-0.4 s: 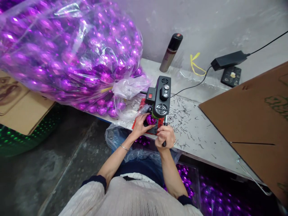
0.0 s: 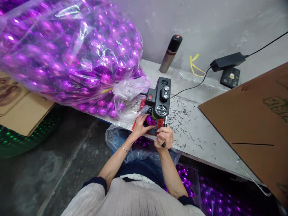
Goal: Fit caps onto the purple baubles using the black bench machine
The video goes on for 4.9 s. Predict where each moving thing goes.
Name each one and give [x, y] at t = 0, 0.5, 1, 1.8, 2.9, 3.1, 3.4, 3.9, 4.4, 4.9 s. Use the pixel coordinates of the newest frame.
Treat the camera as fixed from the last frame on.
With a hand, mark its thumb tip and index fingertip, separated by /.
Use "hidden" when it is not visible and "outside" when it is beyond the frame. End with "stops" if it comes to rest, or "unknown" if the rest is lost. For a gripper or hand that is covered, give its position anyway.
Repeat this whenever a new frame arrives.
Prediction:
purple bauble: [151, 121] [151, 121] [147, 144] hidden hidden hidden hidden hidden hidden hidden
purple bauble: hidden hidden hidden [127, 108] [142, 117] [142, 116] [148, 119] [151, 121] stops
black-handled machine lever: [164, 137] [164, 138] [167, 137] [166, 137] [171, 138] [170, 139] [173, 138] [170, 138] [164, 138] [164, 138]
left hand: [155, 126]/[150, 115] [155, 126]/[151, 115] [148, 153]/[149, 139] [132, 111]/[129, 104] [145, 119]/[142, 112] [142, 117]/[140, 111] [152, 124]/[147, 115] [154, 126]/[150, 114] stops
right hand: [162, 136]/[157, 136] [163, 135]/[157, 137] [164, 132]/[159, 137] [162, 133]/[158, 136] [166, 130]/[162, 134] [166, 130]/[161, 135] [168, 129]/[163, 133] [165, 131]/[160, 136] [162, 136]/[157, 136] [161, 136]/[157, 136]

